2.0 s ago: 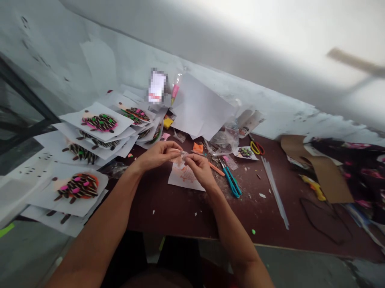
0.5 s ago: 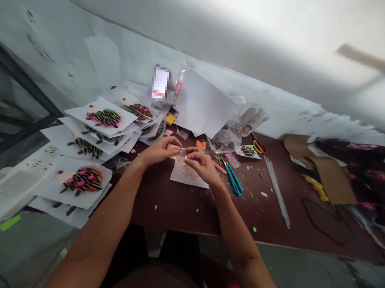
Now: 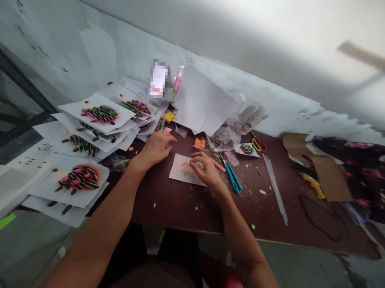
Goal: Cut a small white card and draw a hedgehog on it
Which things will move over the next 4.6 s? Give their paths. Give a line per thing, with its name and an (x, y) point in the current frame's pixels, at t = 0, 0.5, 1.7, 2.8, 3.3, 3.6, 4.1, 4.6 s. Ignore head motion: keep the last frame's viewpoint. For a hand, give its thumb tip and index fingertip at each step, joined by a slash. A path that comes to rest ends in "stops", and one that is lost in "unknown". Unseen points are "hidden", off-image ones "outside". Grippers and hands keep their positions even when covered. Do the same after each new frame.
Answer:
small plastic packet of peach clay: (166, 147) (156, 146) stops
small piece of peach clay: (189, 163) (185, 166) hidden (182, 166) stops
left hand: (171, 146)/(177, 144) (175, 167)/(181, 159) (175, 168)/(181, 160) (175, 168)/(180, 161) (175, 168)/(181, 160) (175, 168)/(181, 161) (177, 170)/(183, 161) (179, 169)/(183, 162)
right hand: (190, 162)/(189, 165) (186, 165)/(184, 166) (181, 169)/(181, 169) (190, 171)/(183, 167) (193, 169)/(186, 166) (190, 170)/(183, 166) (192, 169)/(185, 165) (196, 169)/(186, 163)

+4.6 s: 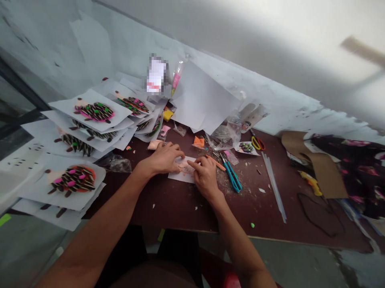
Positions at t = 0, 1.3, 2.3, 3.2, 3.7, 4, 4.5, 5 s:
right hand: (195, 168)/(185, 163) (189, 172)/(180, 167) (187, 174)/(179, 166) (186, 178)/(179, 172) (185, 177)/(176, 168) (184, 179)/(175, 172) (185, 180)/(176, 174) (190, 175)/(185, 169)

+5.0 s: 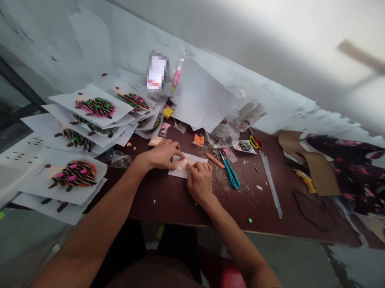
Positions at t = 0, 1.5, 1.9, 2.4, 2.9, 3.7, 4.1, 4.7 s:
right hand: (190, 172)/(185, 166) (189, 170)/(186, 164) (189, 168)/(184, 161) (186, 170)/(182, 166) (186, 172)/(179, 165) (184, 171)/(177, 164) (184, 173)/(180, 167) (184, 173)/(178, 164)

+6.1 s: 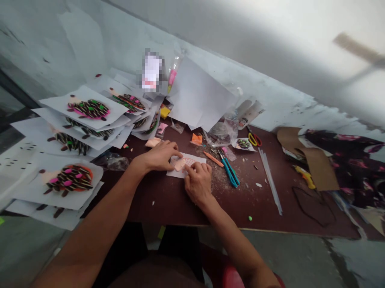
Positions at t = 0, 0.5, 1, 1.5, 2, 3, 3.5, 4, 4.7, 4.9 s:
right hand: (188, 173)/(183, 168) (182, 177)/(179, 170) (184, 176)/(180, 171) (185, 176)/(178, 169) (182, 178)/(175, 172) (185, 171)/(182, 163) (185, 169)/(183, 162) (188, 170)/(184, 161) (184, 172)/(180, 168) (183, 174)/(177, 169)

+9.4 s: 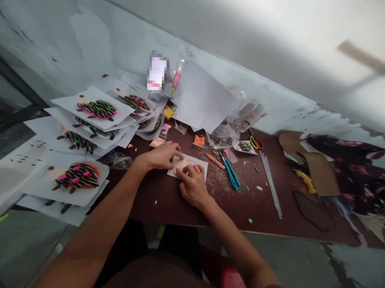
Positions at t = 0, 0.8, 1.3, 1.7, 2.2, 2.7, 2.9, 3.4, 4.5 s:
left hand: (172, 164)/(183, 160) (173, 164)/(183, 160) (172, 164)/(182, 160) (172, 164)/(183, 160) (171, 163)/(183, 160) (171, 163)/(183, 160) (171, 163)/(182, 160) (171, 163)/(183, 160) (184, 146)/(189, 146)
right hand: (182, 182)/(175, 171) (184, 180)/(175, 168) (184, 179)/(175, 170) (185, 180)/(176, 170) (184, 179)/(177, 167) (183, 179)/(178, 170) (183, 178)/(177, 168) (180, 172)/(177, 171) (188, 150)/(187, 151)

